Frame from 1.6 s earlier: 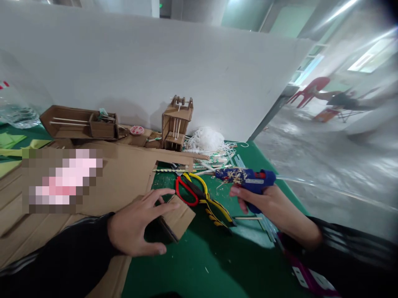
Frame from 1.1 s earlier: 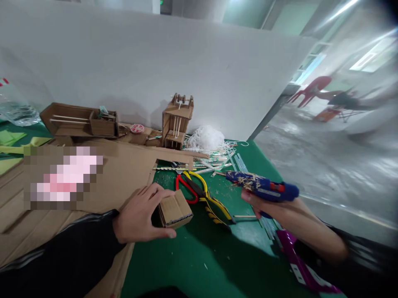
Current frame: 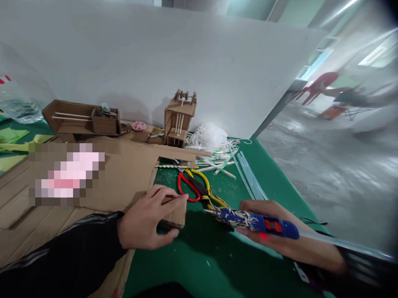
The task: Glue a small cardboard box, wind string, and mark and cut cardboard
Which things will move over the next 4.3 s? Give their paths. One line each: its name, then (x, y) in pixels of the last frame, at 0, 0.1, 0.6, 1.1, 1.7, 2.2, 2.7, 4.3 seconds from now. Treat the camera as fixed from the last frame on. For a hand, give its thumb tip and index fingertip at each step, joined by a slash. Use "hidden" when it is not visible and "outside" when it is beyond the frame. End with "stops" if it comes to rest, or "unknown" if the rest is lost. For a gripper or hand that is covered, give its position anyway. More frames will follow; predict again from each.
small cardboard box: (174, 213) (175, 212) (176, 197) (179, 201) (178, 205) (177, 206) (177, 205) (174, 214)
blue hot glue gun: (260, 218) (258, 224) (250, 225) (228, 227) (237, 232) (241, 233) (235, 233) (220, 221)
left hand: (173, 229)/(187, 197) (177, 230)/(186, 198) (175, 217)/(184, 195) (179, 205)/(180, 202) (183, 203)/(188, 197) (188, 200)/(187, 200) (187, 197)/(187, 199) (173, 236)/(180, 194)

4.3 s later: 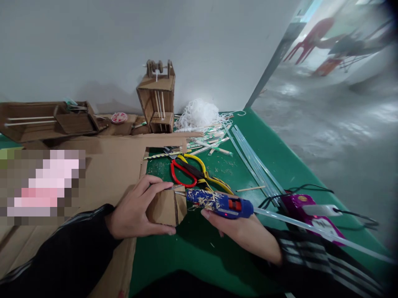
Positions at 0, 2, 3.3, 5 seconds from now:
blue hot glue gun: (219, 204) (220, 207) (221, 210) (225, 211)
left hand: (171, 228)/(171, 184) (171, 226)/(171, 183) (171, 225)/(172, 182) (165, 214)/(168, 178)
right hand: (203, 210)/(208, 219) (204, 212)/(207, 212) (204, 216)/(208, 214) (206, 217)/(207, 209)

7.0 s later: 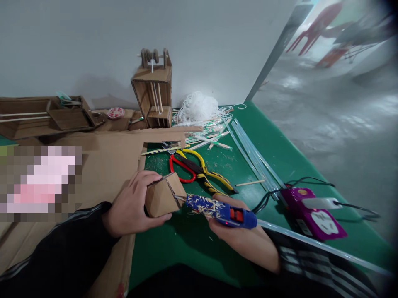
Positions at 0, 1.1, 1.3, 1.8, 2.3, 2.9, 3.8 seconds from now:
blue hot glue gun: (221, 212) (224, 215) (223, 215) (224, 216) (224, 216) (223, 216) (229, 223)
right hand: (211, 211)/(219, 207) (212, 221)/(223, 222) (212, 223)/(222, 223) (213, 223)/(222, 223) (214, 223)/(223, 224) (213, 221)/(223, 221) (206, 221)/(212, 223)

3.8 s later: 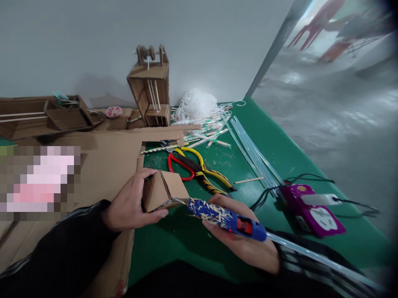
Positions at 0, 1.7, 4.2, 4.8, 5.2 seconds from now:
blue hot glue gun: (227, 219) (224, 218) (319, 169) (273, 114) (275, 117)
left hand: (162, 207)/(156, 170) (164, 208)/(159, 172) (164, 211)/(165, 173) (160, 207)/(163, 174) (155, 205)/(164, 173)
right hand: (204, 218)/(209, 220) (203, 218)/(211, 222) (264, 171)/(273, 189) (266, 118)/(268, 122) (267, 124)/(271, 124)

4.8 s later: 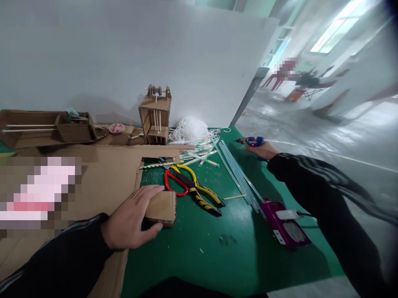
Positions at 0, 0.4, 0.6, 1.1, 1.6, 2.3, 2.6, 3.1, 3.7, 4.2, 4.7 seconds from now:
small cardboard box: (162, 208) (161, 208) (161, 207) (156, 199) (156, 198) (157, 199) (156, 199) (137, 158) (127, 157) stops
tangled bundle of white string: (190, 129) (190, 129) (190, 129) (190, 129) (190, 129) (201, 110) (213, 124) (263, 185) (190, 205) (194, 209) (196, 211)
wooden stick wound with white string: hidden hidden hidden hidden hidden (202, 100) (198, 116) (192, 147) (180, 199) (183, 209) (178, 189)
left hand: (157, 221)/(162, 188) (152, 218)/(164, 187) (152, 218)/(163, 188) (148, 207)/(158, 181) (146, 209)/(157, 181) (147, 208)/(157, 181) (147, 210)/(155, 181) (133, 167)/(131, 142) (133, 180)/(138, 166) (180, 214)/(176, 206) (165, 192)/(162, 192)
right hand: (246, 145)/(247, 148) (247, 149)/(250, 150) (251, 154)/(256, 153) (238, 156)/(238, 152) (188, 139)/(187, 123) (208, 107)/(212, 100) unknown

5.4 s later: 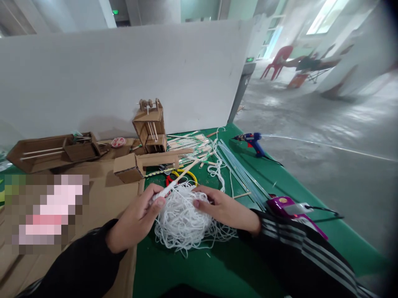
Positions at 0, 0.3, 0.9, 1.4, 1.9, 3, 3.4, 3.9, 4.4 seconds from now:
tangled bundle of white string: (184, 219) (176, 225) (176, 225) (176, 225) (176, 225) (176, 225) (176, 225) (176, 225) (172, 227)
wooden stick wound with white string: (170, 186) (174, 188) (155, 186) (145, 209) (146, 203) (163, 221) (166, 220) (167, 216) (173, 201)
left hand: (162, 197)/(165, 199) (163, 199)/(169, 196) (156, 200)/(153, 180) (171, 208)/(170, 206) (169, 207)/(169, 198) (159, 222)/(170, 216) (172, 226)/(177, 219) (172, 223)/(178, 213) (171, 208)/(177, 202)
right hand: (194, 200)/(192, 196) (214, 181)/(209, 168) (197, 188)/(191, 189) (187, 200)/(186, 206) (188, 201)/(188, 208) (188, 212)/(188, 209) (187, 214)/(194, 213) (186, 210)/(197, 211) (175, 224)/(186, 215)

